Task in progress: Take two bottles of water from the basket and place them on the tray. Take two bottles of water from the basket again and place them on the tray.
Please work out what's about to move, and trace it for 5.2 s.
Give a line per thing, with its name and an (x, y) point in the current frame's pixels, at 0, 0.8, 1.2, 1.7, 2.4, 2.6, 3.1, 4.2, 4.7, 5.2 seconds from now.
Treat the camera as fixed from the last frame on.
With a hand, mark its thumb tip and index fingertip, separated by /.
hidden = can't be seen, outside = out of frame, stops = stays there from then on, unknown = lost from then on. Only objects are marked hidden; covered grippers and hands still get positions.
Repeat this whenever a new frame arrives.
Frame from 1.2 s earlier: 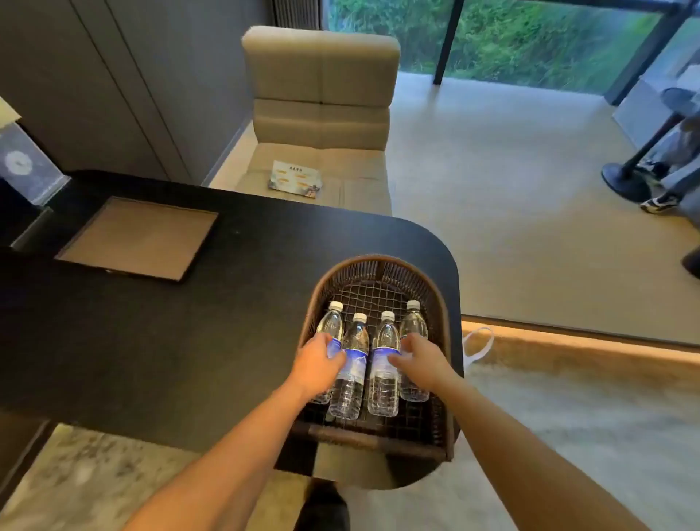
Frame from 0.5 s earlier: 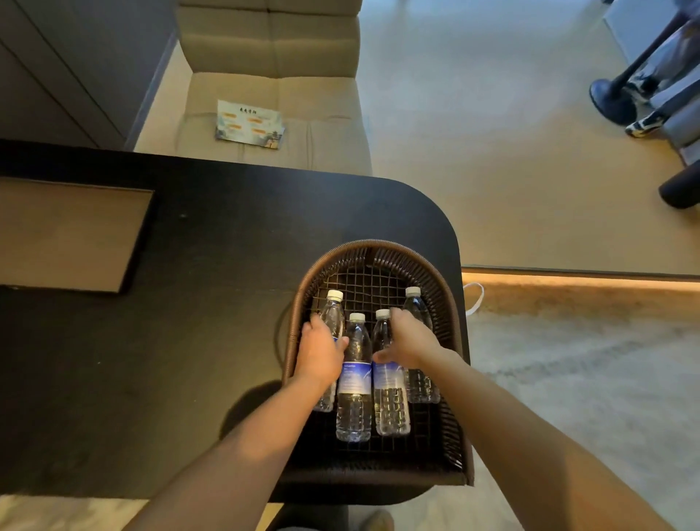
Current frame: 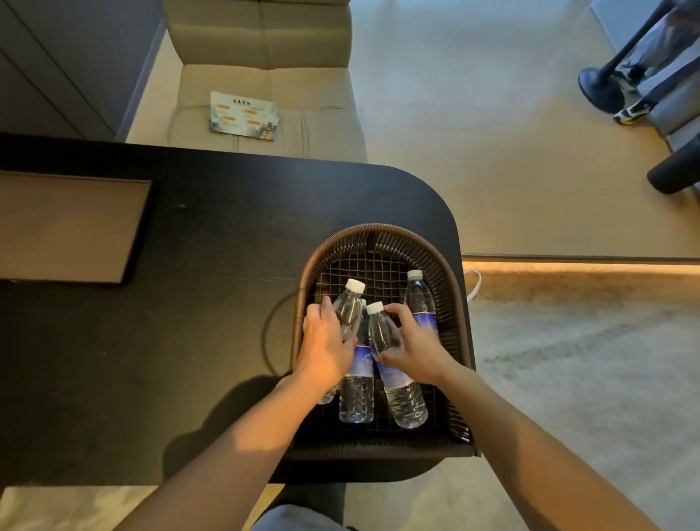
clear water bottle with blue label: (341, 334) (255, 345) (50, 289) outside outside outside outside stops
clear water bottle with blue label: (394, 367) (340, 355) (152, 281) (20, 200) outside stops
clear water bottle with blue label: (422, 323) (422, 323) (422, 323) (422, 323) (422, 323) (422, 323) (422, 323) (422, 323) (422, 323) (386, 331)
left hand: (353, 335)/(328, 295) (269, 366)/(229, 306) (56, 307)/outside outside outside outside outside (235, 387)/(233, 352) (353, 352)/(344, 337) (368, 340)/(345, 321)
right hand: (378, 359)/(384, 311) (313, 383)/(337, 324) (105, 302)/(129, 245) outside outside outside outside/(15, 157) (307, 390)/(333, 360) (381, 348)/(398, 334) (373, 316)/(390, 306)

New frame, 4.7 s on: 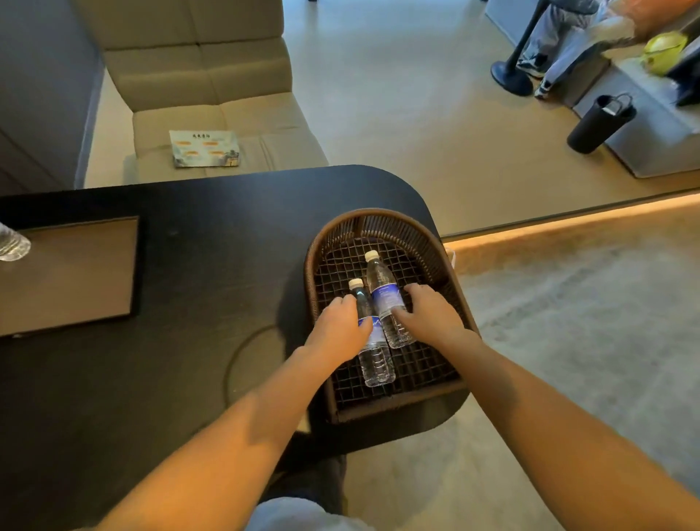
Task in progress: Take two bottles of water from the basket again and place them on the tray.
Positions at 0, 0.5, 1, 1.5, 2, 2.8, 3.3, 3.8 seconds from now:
clear water bottle with blue label: (370, 334) (370, 333) (369, 331) (379, 342) (298, 333) outside outside outside
clear water bottle with blue label: (387, 299) (388, 298) (398, 305) (414, 315) (357, 315) (58, 301) outside outside
left hand: (370, 316)/(358, 307) (378, 310)/(352, 301) (378, 312)/(356, 296) (396, 334)/(378, 304) (320, 326)/(284, 283) outside outside outside
right hand: (392, 308)/(403, 296) (377, 289)/(388, 278) (390, 300)/(395, 287) (406, 325)/(415, 293) (347, 332)/(362, 287) (47, 321)/(53, 271) outside outside

